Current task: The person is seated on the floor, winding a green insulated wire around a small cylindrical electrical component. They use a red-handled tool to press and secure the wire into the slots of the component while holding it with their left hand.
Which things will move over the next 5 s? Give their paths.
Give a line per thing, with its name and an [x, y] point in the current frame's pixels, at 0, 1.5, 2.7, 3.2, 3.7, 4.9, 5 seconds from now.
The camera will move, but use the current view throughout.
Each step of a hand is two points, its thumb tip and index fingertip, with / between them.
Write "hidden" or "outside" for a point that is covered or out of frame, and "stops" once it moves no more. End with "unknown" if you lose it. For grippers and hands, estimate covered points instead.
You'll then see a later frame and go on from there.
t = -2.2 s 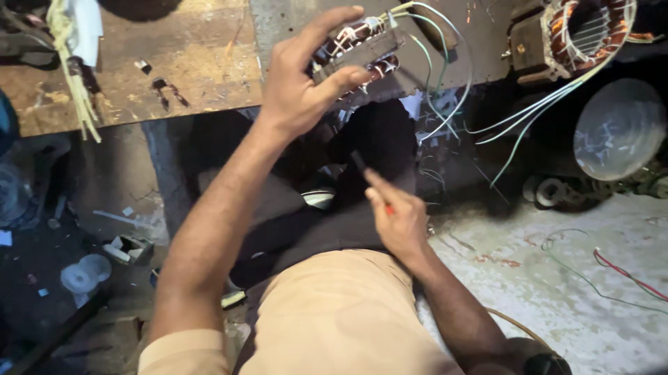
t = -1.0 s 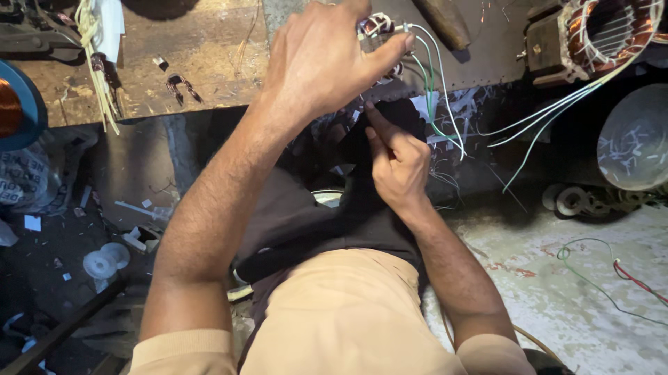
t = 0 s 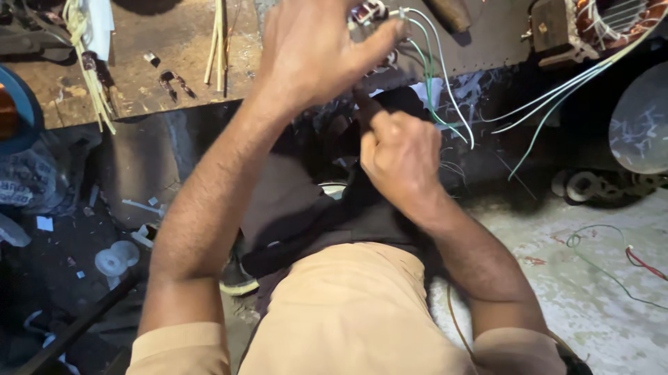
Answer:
small copper-wound stator with green and white leads: [360, 36] [368, 32] [369, 40] [376, 32] [372, 38] [375, 33] [377, 42]
red-handled tool: [361, 106] [378, 97] [364, 94] [364, 91] [366, 117] hidden hidden
left hand: [399, 34]/outside [401, 12]/[368, 3] [409, 7]/[382, 2] [412, 0]/outside outside/[374, 0] [416, 21]/[385, 3] [419, 32]/[395, 7]
right hand: [378, 133]/[369, 108] [382, 130]/[379, 108] [377, 124]/[376, 109] [372, 128]/[364, 88] [373, 131]/[369, 120] [361, 110]/[364, 103] [356, 109]/[362, 110]

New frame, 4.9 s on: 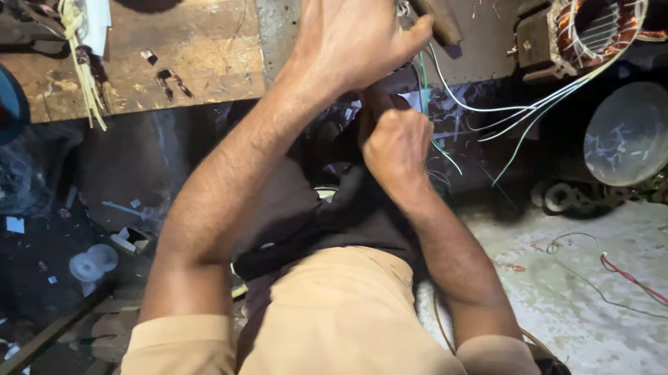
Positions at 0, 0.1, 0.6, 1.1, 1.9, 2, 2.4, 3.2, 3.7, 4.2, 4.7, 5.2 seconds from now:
small copper-wound stator with green and white leads: [384, 36] [386, 45] [372, 45] [373, 48] [373, 49] [373, 49] [375, 51] [373, 50] [363, 46] [370, 50] stops
red-handled tool: hidden hidden [373, 140] [373, 131] [375, 125] [375, 125] [371, 113] [361, 102] [372, 103] [384, 105] [387, 123] [369, 104]
left hand: [424, 26]/[394, 9] [427, 36]/[404, 12] [428, 65]/[368, 24] [427, 63]/[377, 11] [426, 59]/[383, 9] [426, 59]/[385, 9] [429, 53]/[391, 16] [421, 39]/[390, 28] [412, 27]/[400, 26] [414, 45]/[384, 19] [414, 46]/[378, 20] [418, 40]/[385, 20]
right hand: [366, 111]/[368, 104] [361, 109]/[367, 111] [363, 137]/[362, 107] [365, 126]/[366, 99] [369, 121]/[364, 97] [369, 121]/[365, 97] [372, 124]/[366, 98] [366, 125]/[367, 107] [363, 114]/[357, 85] [386, 124]/[387, 101] [379, 119]/[374, 90] [371, 120]/[365, 94]

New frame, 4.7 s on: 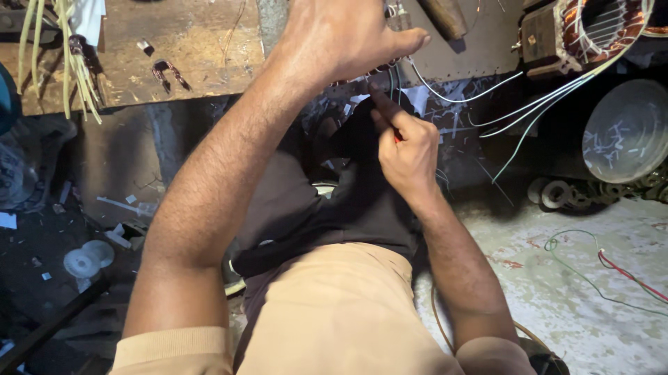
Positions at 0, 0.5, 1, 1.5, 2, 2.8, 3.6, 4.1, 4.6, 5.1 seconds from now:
red-handled tool: [388, 119] [370, 99] [380, 121] [391, 144] [351, 146] [362, 113] [361, 111] [352, 109] [370, 110] [368, 107]
left hand: [418, 39]/[381, 12] [422, 33]/[388, 11] [419, 37]/[384, 22] [428, 30]/[385, 4] outside [396, 35]/[344, 15] [404, 32]/[353, 13] [408, 30]/[356, 13] [403, 38]/[367, 10] [406, 38]/outside
right hand: [380, 114]/[375, 85] [371, 116]/[366, 88] [372, 113]/[367, 87] [386, 144]/[388, 122] [336, 143]/[331, 134] [361, 121]/[359, 96] [370, 124]/[361, 97] [360, 129]/[362, 125] [369, 113]/[369, 87] [375, 127]/[363, 90]

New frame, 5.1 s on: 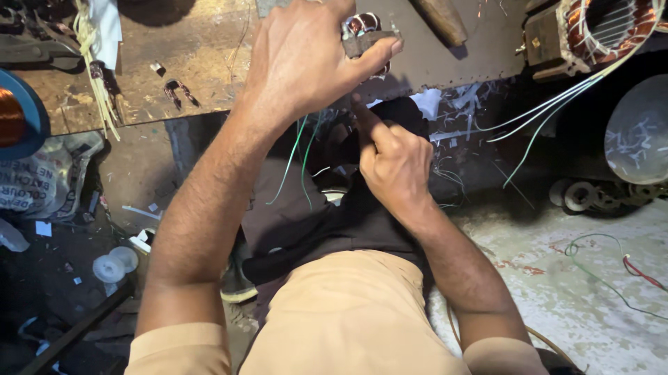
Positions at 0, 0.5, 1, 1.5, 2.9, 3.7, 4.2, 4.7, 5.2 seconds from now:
left hand: [391, 50]/[355, 14] [392, 44]/[363, 15] [391, 37]/[362, 36] [395, 37]/[363, 7] [394, 42]/[357, 8] [398, 29]/[357, 1] [390, 37]/[356, 6] [393, 33]/[352, 22] [398, 42]/[367, 12]
right hand: [370, 136]/[355, 101] [371, 136]/[368, 118] [367, 132]/[366, 116] [358, 129]/[358, 105] [382, 129]/[361, 90] [370, 130]/[376, 133] [365, 132]/[356, 100] [373, 124]/[365, 95] [379, 130]/[362, 91]

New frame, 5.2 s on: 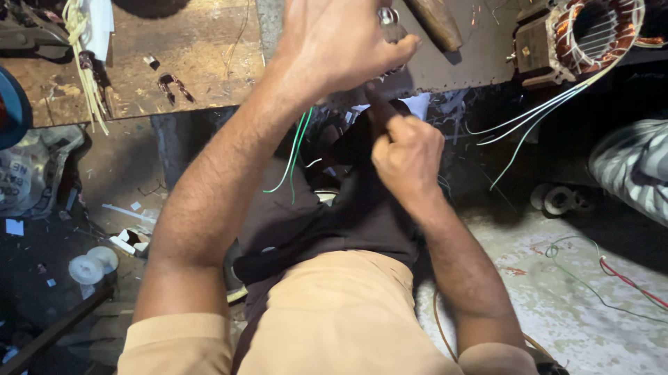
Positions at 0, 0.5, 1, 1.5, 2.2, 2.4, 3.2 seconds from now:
small copper-wound stator with green and white leads: [373, 44] [385, 46] [380, 61] [375, 50] [373, 54] [364, 56] hidden
red-handled tool: [377, 110] [376, 122] [375, 133] [374, 126] [361, 115] [357, 100] [356, 98]
left hand: [409, 42]/[379, 12] [430, 40]/[398, 14] [432, 79]/[399, 9] [418, 64]/[362, 33] [423, 60]/[384, 12] [418, 52]/[384, 29] unknown
right hand: [385, 127]/[371, 88] [368, 115]/[375, 120] [365, 131]/[363, 105] [366, 124]/[367, 103] [369, 131]/[361, 101] [372, 127]/[375, 128] [367, 125]/[370, 126]

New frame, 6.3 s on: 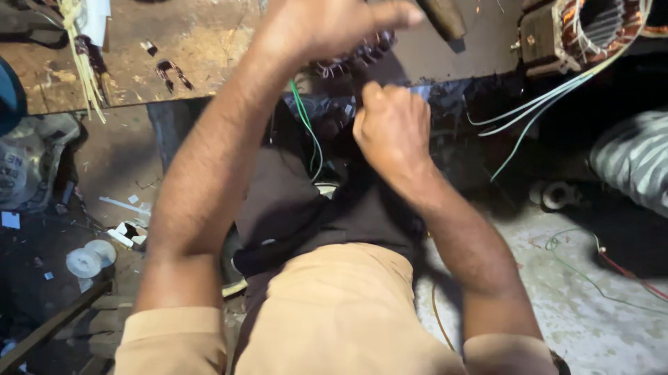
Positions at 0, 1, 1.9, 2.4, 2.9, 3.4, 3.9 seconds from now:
small copper-wound stator with green and white leads: [353, 37] [364, 34] [360, 38] [365, 34] stops
red-handled tool: [358, 87] [381, 94] [369, 90] [385, 114] [385, 120] [379, 109] [377, 106]
left hand: [416, 29]/outside [423, 32]/outside [420, 33]/[385, 2] [421, 30]/outside [422, 47]/outside [397, 33]/outside [402, 29]/outside
right hand: [370, 115]/[374, 115] [390, 113]/[379, 85] [378, 113]/[371, 93] [387, 131]/[384, 115] [378, 122]/[377, 96] [370, 110]/[369, 81] [387, 117]/[370, 84]

